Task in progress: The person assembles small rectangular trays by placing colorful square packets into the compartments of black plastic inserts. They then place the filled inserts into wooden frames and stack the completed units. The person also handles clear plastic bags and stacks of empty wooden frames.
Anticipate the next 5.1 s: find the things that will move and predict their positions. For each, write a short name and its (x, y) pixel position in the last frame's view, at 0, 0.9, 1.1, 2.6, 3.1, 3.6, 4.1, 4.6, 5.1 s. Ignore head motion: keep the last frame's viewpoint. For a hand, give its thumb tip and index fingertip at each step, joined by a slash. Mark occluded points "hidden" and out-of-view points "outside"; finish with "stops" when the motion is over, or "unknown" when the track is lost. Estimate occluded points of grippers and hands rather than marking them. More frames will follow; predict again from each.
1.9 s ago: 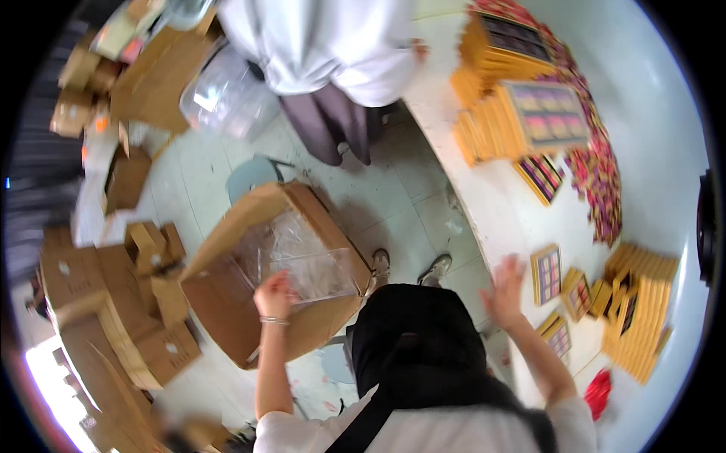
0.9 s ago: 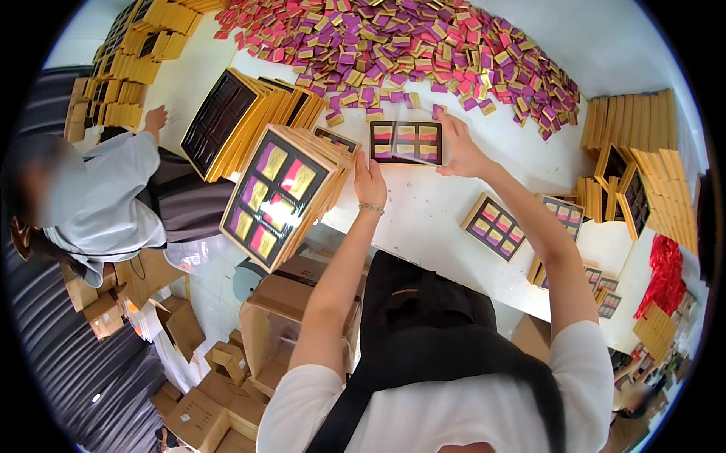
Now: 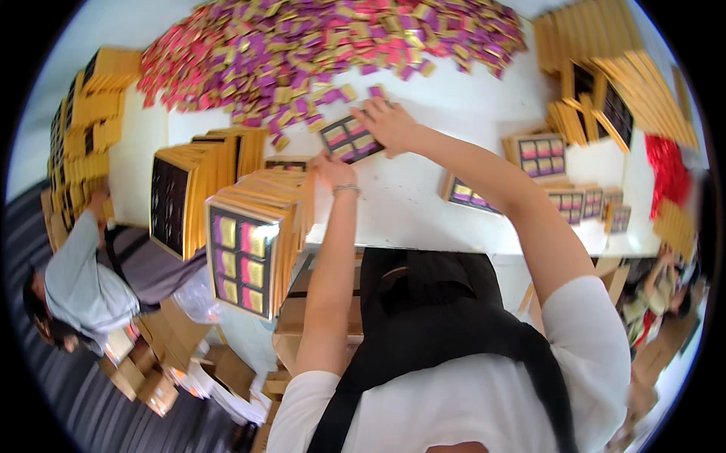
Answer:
filled six-packet tray: (353, 138) (492, 201) (546, 167) (636, 156) (641, 151) stops
small stack of filled trays: (618, 219) (618, 219) (618, 219) (618, 219) (618, 219) (620, 216) (603, 225) (565, 226) (568, 203)
left hand: (335, 154)/(327, 150) (477, 204)/(466, 178) (520, 177)/(498, 150) (632, 135)/(625, 128) (617, 171)/(601, 156) (615, 217)/(610, 199) (597, 232)/(587, 206) (566, 226)/(551, 187) (570, 216)/(551, 194)
right hand: (390, 153)/(355, 110) (502, 210)/(510, 202) (562, 171)/(559, 167) (632, 164)/(616, 157) (628, 224)/(620, 224) (617, 227)/(612, 221) (609, 228)/(598, 218) (570, 245)/(551, 236) (581, 213)/(555, 198)

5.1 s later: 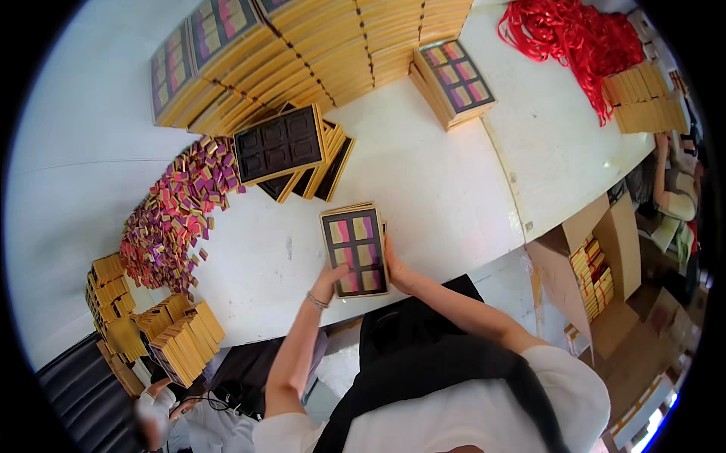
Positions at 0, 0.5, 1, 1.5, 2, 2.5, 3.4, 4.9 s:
small stack of filled trays: (355, 251) (463, 36) (430, 54) (427, 62) (456, 66) (472, 56) (470, 41) hidden
tall stack of filled trays: (187, 343) (187, 343) (187, 343) (187, 343) (187, 343) (187, 343) (187, 343) (229, 346)
left hand: (351, 269)/(353, 245) (465, 30)/(461, 43) (394, 90)/(418, 93) (409, 90)/(419, 93) (423, 101)/(431, 99) (409, 47)/(430, 48) (471, 27)/(420, 25) (215, 340)/(224, 324)
right hand: (390, 245)/(383, 235) (487, 15)/(455, 31) (497, 42)/(469, 49) (494, 94)/(467, 83) (499, 91)/(478, 82) (527, 63)/(499, 55) (486, 31)/(467, 8) (233, 295)/(242, 287)

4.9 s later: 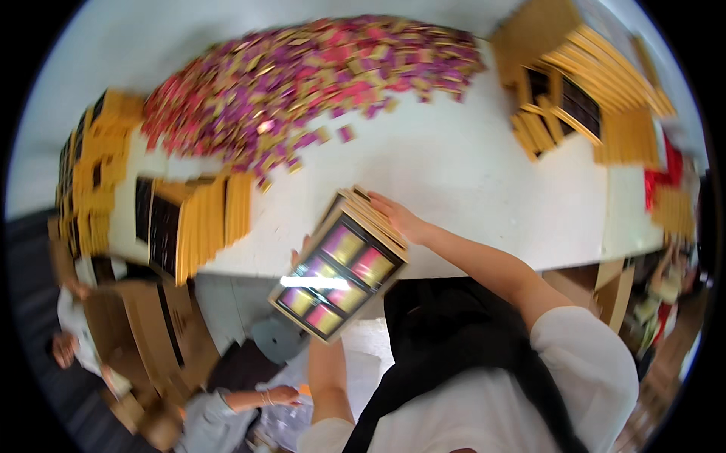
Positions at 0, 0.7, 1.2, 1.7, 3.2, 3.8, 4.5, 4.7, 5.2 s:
tall stack of filled trays: (340, 270) (606, 181) (666, 167) (670, 124) (664, 134) (656, 138) stops
short stack of filled trays: hidden hidden hidden (617, 175) (617, 175) (622, 167) (580, 125) (580, 127) (583, 131)
few filled six-packet trays: hidden outside outside outside (594, 12) (612, 10) (630, 31) stops
left hand: (292, 255)/(313, 236) (558, 182)/(555, 174) (669, 170)/(656, 140) (683, 128)/(667, 107) (599, 11)/(587, 10) outside outside (610, 120)/(601, 106) (604, 139)/(593, 127)
right hand: (374, 200)/(367, 197) (618, 169)/(598, 157) (676, 173)/(660, 153) (684, 125)/(672, 121) (664, 151)/(675, 141) (627, 186)/(647, 163) (589, 165)/(584, 156) (590, 176)/(582, 173) (654, 169)/(647, 157)

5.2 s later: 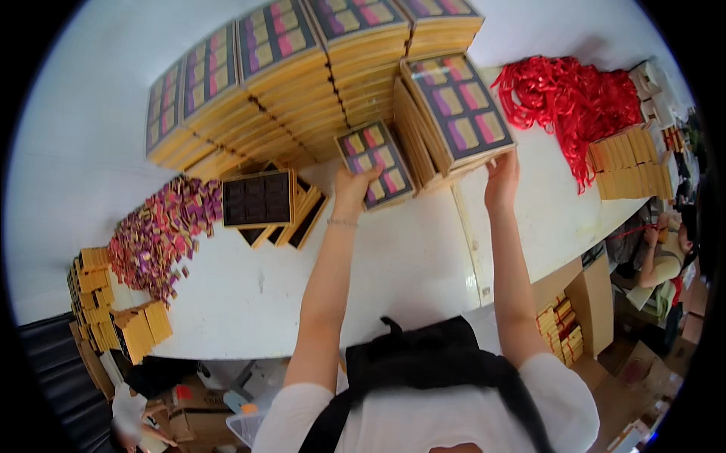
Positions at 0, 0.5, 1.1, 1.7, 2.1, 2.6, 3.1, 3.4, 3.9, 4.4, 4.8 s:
short stack of filled trays: (375, 165) (368, 181) (369, 163) (409, 191) (409, 191) (376, 168) (385, 165) stops
few filled six-packet trays: hidden hidden hidden (487, 95) (482, 82) (467, 84) (467, 84) (467, 84) hidden hidden hidden
small stack of empty trays: (261, 200) (261, 200) (261, 200) (261, 200) (261, 200) (261, 200) (261, 200) (261, 200) (281, 188) (280, 286) (267, 306)
left hand: (380, 170)/(369, 161) (373, 185)/(362, 179) (372, 163)/(368, 157) (457, 74)/(446, 67) (394, 58)/(413, 69) (369, 160)/(364, 166) (368, 176)/(360, 178) (270, 249)/(268, 249) (246, 210)/(276, 195) (268, 261)/(279, 248) (260, 277)/(265, 265)
right hand: (515, 148)/(502, 132) (470, 190)/(462, 182) (396, 216)/(410, 185) (527, 78)/(500, 78) (507, 57)/(469, 67) (451, 150)/(444, 152) (474, 156)/(466, 159) (380, 208)/(378, 196) (329, 119)/(327, 131) (295, 228)/(300, 220) (269, 262)/(287, 240)

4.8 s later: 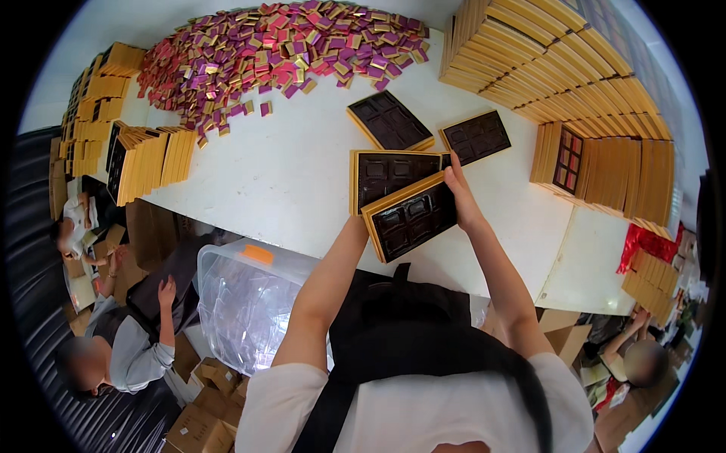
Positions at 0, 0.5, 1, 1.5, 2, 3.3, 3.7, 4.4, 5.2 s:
small stack of empty trays: (408, 210) (320, 218) (343, 233) (454, 222) (475, 222) stops
empty black tray in frame: (389, 121) (389, 121) (389, 121) (389, 121) (390, 161) (410, 184) (410, 184) (421, 187) (482, 205)
tall double stack of empty trays: (150, 160) (150, 160) (150, 160) (150, 160) (150, 160) (193, 184) (202, 182) (293, 160) (415, 108)
left hand: (387, 168)/(397, 159) (293, 176)/(297, 153) (323, 196)/(331, 180) (443, 180)/(449, 179) (402, 218)/(405, 188) (146, 193)/(152, 186) (170, 165)/(179, 158) (246, 145)/(262, 137) (356, 94)/(381, 96)
right hand: (447, 166)/(450, 153) (364, 172)/(369, 172) (390, 233)/(393, 216) (482, 238)/(492, 219) (496, 235)/(508, 221) (276, 169)/(288, 170) (278, 151)/(277, 160) (428, 174)/(434, 158) (475, 179)/(466, 165)

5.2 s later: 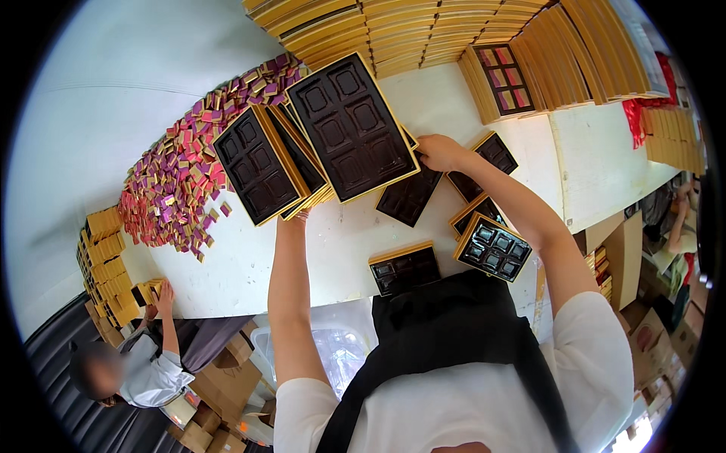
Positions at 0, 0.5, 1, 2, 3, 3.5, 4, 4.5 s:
small stack of empty trays: (491, 243) (491, 243) (491, 243) (445, 243) (382, 180) (438, 209) (439, 216) (427, 235)
empty black tray in frame: (408, 195) (408, 195) (408, 195) (309, 200) (257, 203) stops
empty black tray in frame: (404, 268) (404, 268) (404, 268) (323, 262) (271, 256) stops
tall double stack of empty trays: (318, 145) (355, 130) (407, 136) (450, 87) stops
clear plastic bin with orange latch: (323, 351) (323, 351) (323, 351) (323, 351) (323, 351) (323, 351) (314, 369) (323, 360)
left hand: (270, 164)/(293, 148) (311, 152)/(326, 141) (346, 145)/(359, 131) (335, 250)/(321, 210) (341, 257)/(307, 232) (378, 254)/(358, 237) (334, 309)/(314, 320) (331, 312)/(322, 323)
right hand: (427, 157)/(411, 148) (443, 142)/(432, 112) (469, 132)/(459, 122) (454, 254)/(449, 210) (386, 188)/(393, 169) (446, 211)/(444, 186) (439, 208)/(434, 193) (431, 221)/(425, 207)

